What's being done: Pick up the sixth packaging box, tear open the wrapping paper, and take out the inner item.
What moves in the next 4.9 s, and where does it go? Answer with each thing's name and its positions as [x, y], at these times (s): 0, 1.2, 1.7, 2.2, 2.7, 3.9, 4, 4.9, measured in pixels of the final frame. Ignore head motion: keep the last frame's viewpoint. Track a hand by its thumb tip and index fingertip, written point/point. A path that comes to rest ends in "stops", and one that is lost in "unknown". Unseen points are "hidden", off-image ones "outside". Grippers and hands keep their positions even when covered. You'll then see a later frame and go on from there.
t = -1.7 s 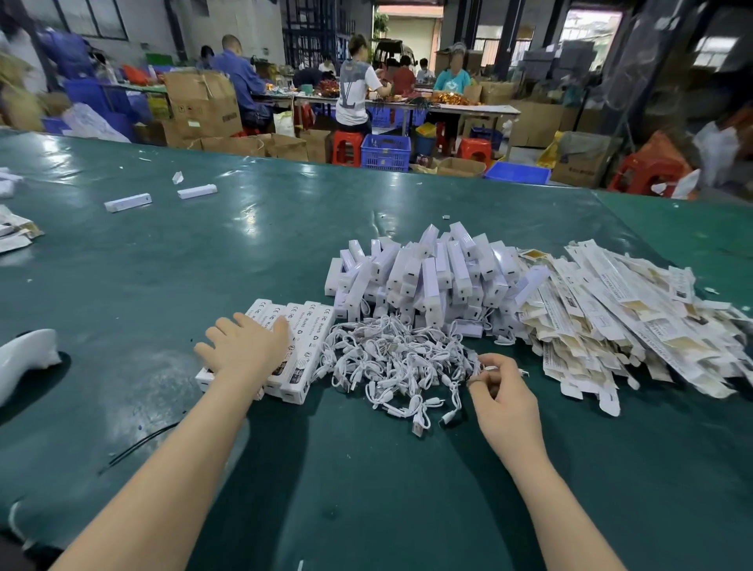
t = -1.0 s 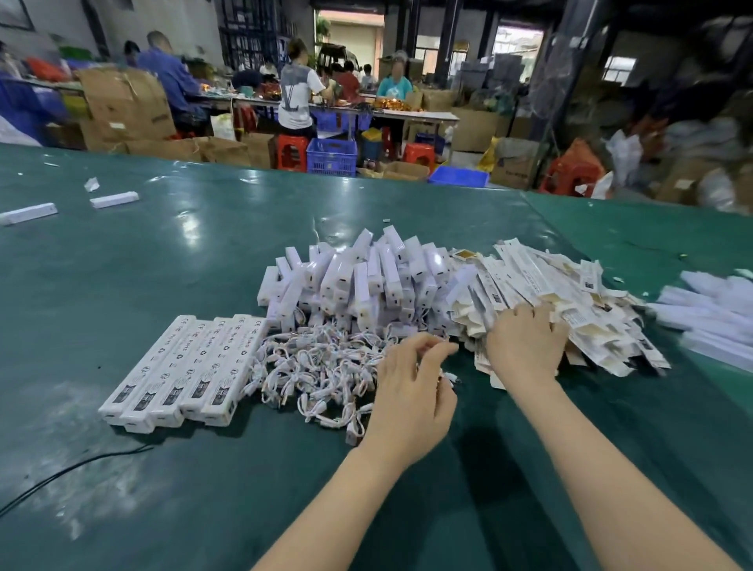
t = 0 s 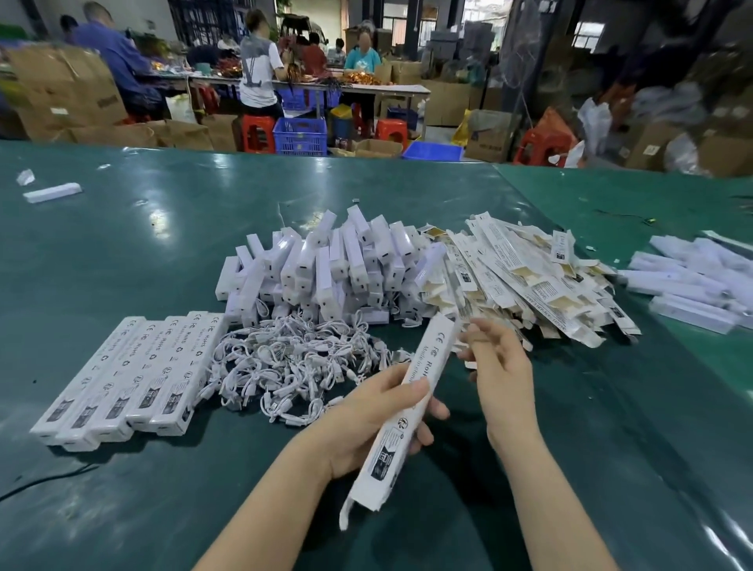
long white printed packaging box: [404, 418] [402, 432] [389, 451] [386, 460] [390, 464] [375, 469] [372, 469] [379, 470]
left hand: [438, 388]/[438, 374] [436, 390]/[401, 316] [424, 391]/[410, 340] [430, 388]/[414, 358] [429, 388]/[413, 352] [428, 407]/[416, 360] [427, 408]/[416, 361] [423, 383]/[407, 357]
right hand: [470, 326]/[468, 316] [418, 336]/[409, 315] [405, 349]/[395, 341] [407, 347]/[414, 340] [419, 350]/[412, 347] [421, 367]/[407, 363] [421, 366]/[407, 367] [398, 357]/[400, 361]

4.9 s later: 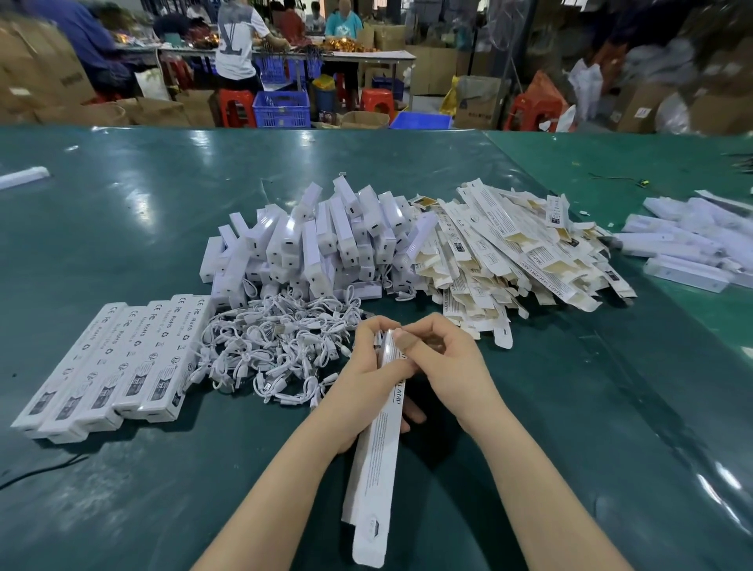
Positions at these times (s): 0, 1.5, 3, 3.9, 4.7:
long white printed packaging box: [380, 445] [376, 353] [367, 361] [384, 390] [380, 392]
white plastic light bar: [419, 235] [419, 235] [392, 342] [469, 279] hidden
left hand: [421, 357]/[403, 331] [391, 323]/[398, 321] [400, 329]/[400, 309] [415, 335]/[417, 344] [412, 342]/[404, 306]
right hand: [394, 332]/[396, 336] [446, 239]/[449, 229] [399, 289]/[400, 277] [498, 260]/[503, 239] [404, 306]/[404, 304]

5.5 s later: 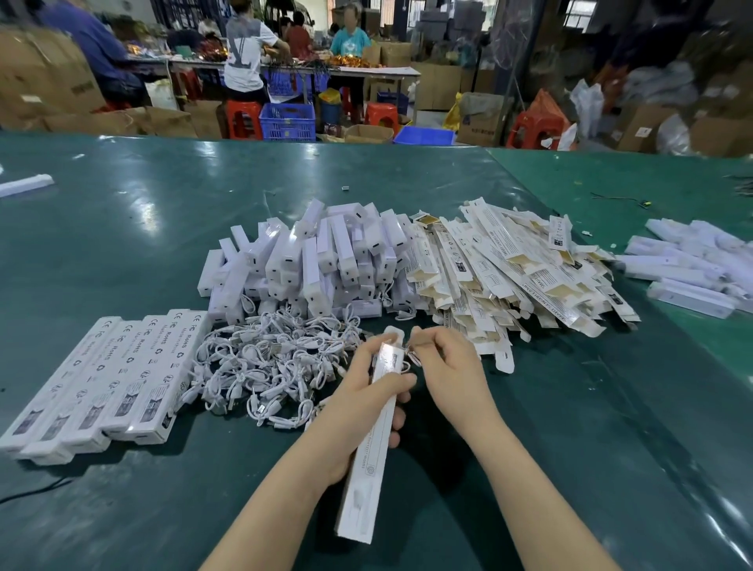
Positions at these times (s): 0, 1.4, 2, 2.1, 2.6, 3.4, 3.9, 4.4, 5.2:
long white printed packaging box: [372, 438] [361, 405] [358, 404] [362, 406] [361, 406] [356, 402] [378, 431] [385, 450] [383, 449]
coiled white USB cable: [409, 356] [382, 358] [381, 353] [397, 353] [397, 352] [382, 333] [427, 316] [408, 341] hidden
left hand: [413, 379]/[409, 337] [379, 339]/[350, 310] [374, 338]/[345, 307] [376, 338]/[349, 308] [388, 345]/[354, 306] [374, 342]/[348, 307] [418, 376]/[391, 322] [433, 404]/[407, 342] [423, 400]/[401, 340]
right hand: [415, 334]/[403, 344] [389, 356]/[373, 342] [390, 336]/[372, 345] [405, 326]/[392, 333] [405, 327]/[400, 320] [368, 350]/[385, 314] [443, 305]/[437, 301] [409, 324]/[412, 317] [403, 340]/[397, 368]

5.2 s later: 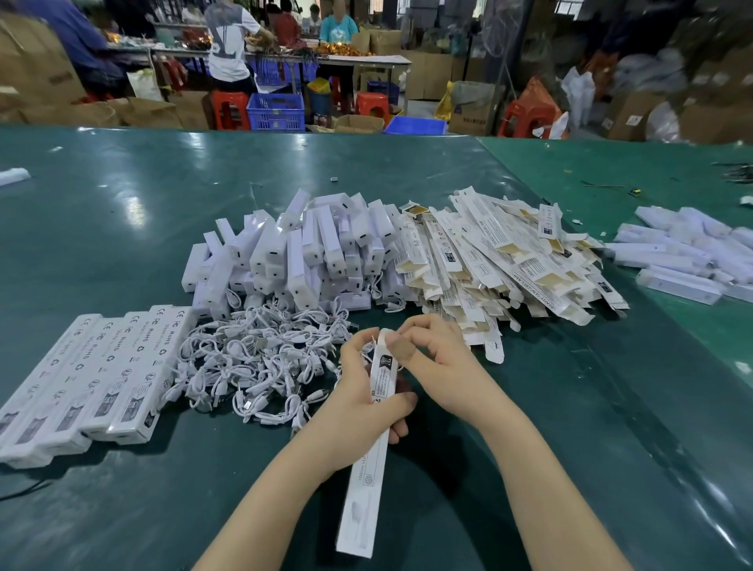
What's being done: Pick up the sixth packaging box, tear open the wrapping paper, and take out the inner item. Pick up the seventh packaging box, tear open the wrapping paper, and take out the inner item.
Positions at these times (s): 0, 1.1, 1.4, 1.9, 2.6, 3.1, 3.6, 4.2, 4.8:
long white printed packaging box: [371, 445] [365, 444] [367, 450] [358, 450] [358, 447] [354, 433] [356, 408] [157, 388] [200, 358]
coiled white USB cable: hidden hidden hidden hidden hidden hidden hidden [365, 363] [344, 344]
left hand: [412, 394]/[388, 333] [406, 375]/[376, 341] [409, 383]/[375, 324] [402, 381]/[378, 334] [404, 380]/[369, 335] [383, 338]/[384, 345] [400, 359]/[383, 351] [223, 330]/[208, 294] [187, 281]/[180, 284]
right hand: [389, 334]/[384, 362] [378, 332]/[372, 334] [385, 348]/[372, 346] [373, 348]/[367, 351] [371, 346]/[365, 346] [404, 319]/[389, 312] [380, 317]/[377, 311] [364, 333]/[352, 331] [347, 336]/[336, 330]

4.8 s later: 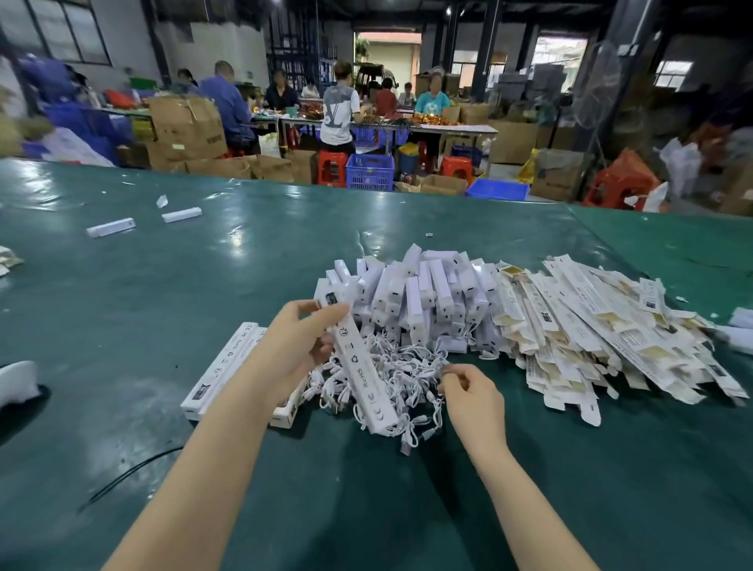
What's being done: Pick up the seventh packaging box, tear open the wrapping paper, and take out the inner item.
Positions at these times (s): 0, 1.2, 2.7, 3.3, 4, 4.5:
long white printed packaging box: [359, 365] [208, 348] stops
coiled white USB cable: [445, 379] [443, 386] [476, 401] stops
long white printed packaging box: hidden hidden hidden hidden [570, 324] [476, 325]
left hand: [346, 308]/[337, 309] [183, 365]/[187, 372] [395, 336]/[386, 314] [508, 395]/[518, 362] [502, 397]/[525, 377] [498, 322]/[494, 317]
right hand: [449, 372]/[439, 366] [438, 386]/[428, 381] [495, 354]/[486, 347] [516, 330]/[511, 327] [595, 354]/[624, 354] [539, 372]/[545, 354]

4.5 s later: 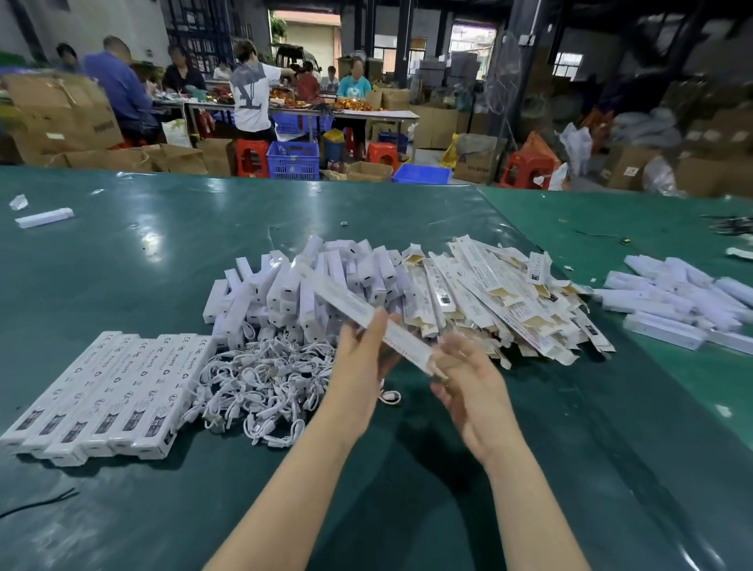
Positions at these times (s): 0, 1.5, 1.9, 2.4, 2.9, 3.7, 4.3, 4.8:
long white printed packaging box: [367, 316] [385, 409] [402, 436] [405, 459] [400, 470] [397, 470] [395, 478] [394, 477]
left hand: [382, 311]/[386, 305] [407, 365]/[371, 321] [410, 381]/[386, 313] [414, 387]/[403, 353] [419, 404]/[410, 370] [413, 395]/[402, 362] [413, 401]/[403, 369] [417, 402]/[402, 359]
right hand: [432, 355]/[437, 337] [388, 355]/[377, 357] [396, 357]/[401, 330] [397, 358]/[389, 343] [418, 352]/[406, 346] [403, 355]/[405, 358] [410, 355]/[403, 352] [408, 358]/[398, 361]

